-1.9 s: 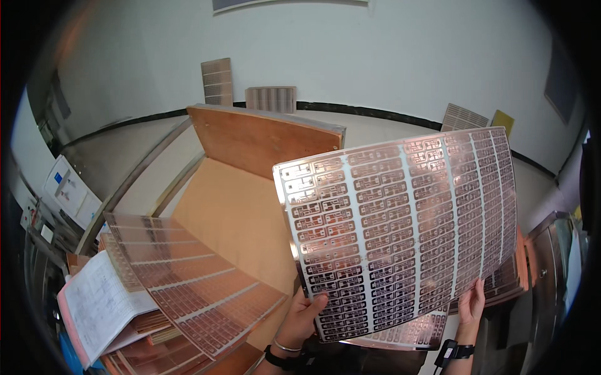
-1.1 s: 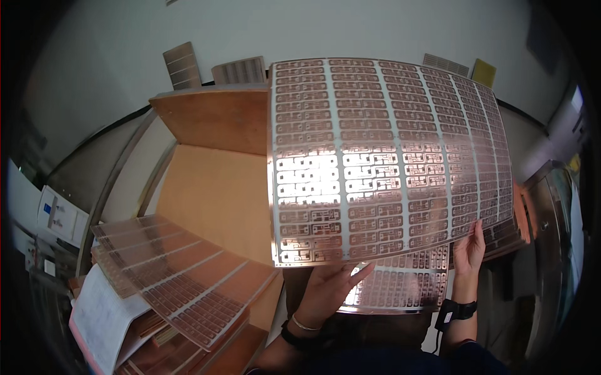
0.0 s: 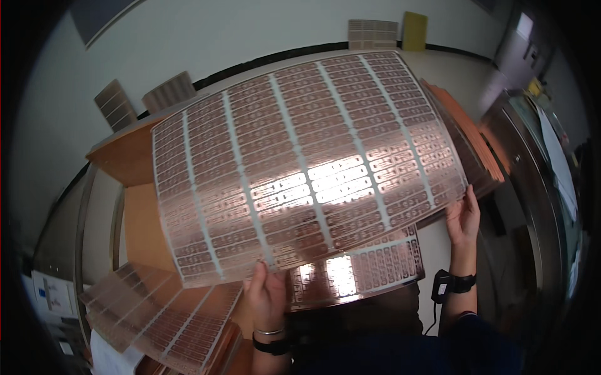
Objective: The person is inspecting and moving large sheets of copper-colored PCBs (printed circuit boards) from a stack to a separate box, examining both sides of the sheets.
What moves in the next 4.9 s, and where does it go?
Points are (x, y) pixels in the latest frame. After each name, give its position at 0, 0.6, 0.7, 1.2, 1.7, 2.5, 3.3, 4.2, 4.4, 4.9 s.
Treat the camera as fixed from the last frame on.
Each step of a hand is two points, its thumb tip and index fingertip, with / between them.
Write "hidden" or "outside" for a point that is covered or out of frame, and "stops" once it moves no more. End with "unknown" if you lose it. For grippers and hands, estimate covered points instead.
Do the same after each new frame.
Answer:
large copper PCB sheet: (305, 167) (339, 158) (338, 154) (329, 146) (281, 161) (284, 170) (328, 141) (340, 183) (342, 184) (365, 176)
left hand: (258, 265)/(258, 247) (238, 266)/(244, 250) (236, 267)/(241, 255) (222, 248)/(226, 228) (306, 271)/(301, 249) (248, 283)/(243, 265) (211, 285)/(226, 253) (233, 250)/(236, 237) (232, 251)/(234, 238) (225, 249)/(226, 238)
right hand: (471, 187)/(460, 177) (481, 197)/(459, 182) (484, 196)/(459, 183) (453, 201)/(434, 192) (389, 211)/(375, 203) (430, 197)/(409, 192) (429, 211)/(410, 194) (472, 174)/(468, 163) (472, 176)/(468, 165) (501, 182)/(493, 169)

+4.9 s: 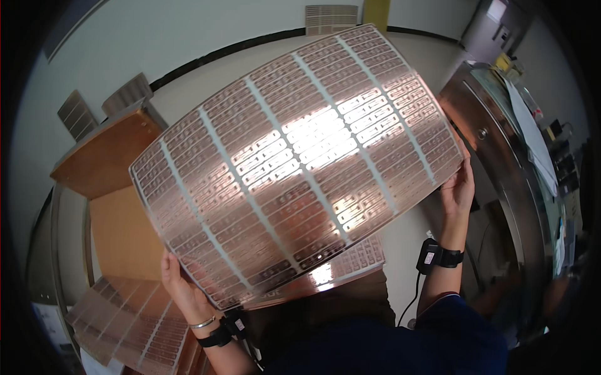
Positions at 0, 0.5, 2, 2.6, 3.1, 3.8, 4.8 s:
large copper PCB sheet: (299, 164) (319, 153) (298, 202) (234, 145) (218, 161) (230, 162) (213, 165)
left hand: (171, 254)/(172, 242) (161, 253)/(162, 244) (119, 225)/(119, 208) (170, 242)/(179, 212) (216, 265)/(211, 244) (188, 276)/(186, 255) (194, 286)/(184, 264)
right hand: (467, 159)/(457, 145) (485, 168)/(468, 149) (458, 132)/(446, 124) (392, 154)/(380, 144) (395, 161)/(375, 158) (386, 183)/(366, 178) (352, 196)/(336, 172)

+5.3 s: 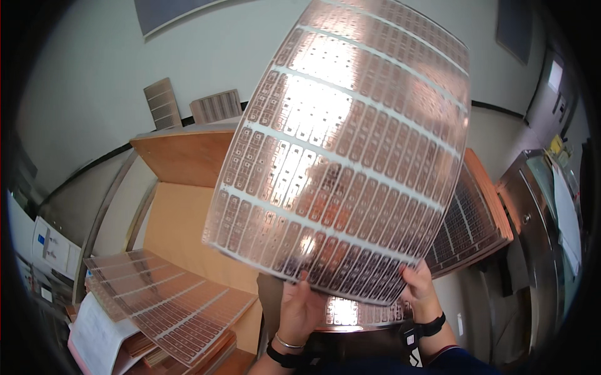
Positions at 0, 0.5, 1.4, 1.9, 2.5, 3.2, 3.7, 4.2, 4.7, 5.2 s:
large copper PCB sheet: (347, 141) (355, 211) (364, 218) (369, 213) (374, 179) (367, 183) (338, 201) (340, 208) (352, 204) (356, 200)
left hand: (299, 281)/(307, 259) (255, 282)/(262, 274) (263, 285)/(264, 271) (270, 285)/(265, 260) (290, 288)/(293, 267) (292, 283)/(291, 262) (293, 277)/(301, 259) (262, 275)/(268, 260) (244, 273)/(251, 264) (255, 276)/(265, 264)
right hand: (410, 270)/(401, 247) (457, 240)/(449, 226) (458, 250)/(451, 238) (459, 245)/(452, 233) (459, 231)/(453, 223) (452, 234)/(448, 225) (457, 239)/(448, 224) (482, 243)/(476, 228) (475, 252)/(467, 230) (466, 257)/(457, 236)

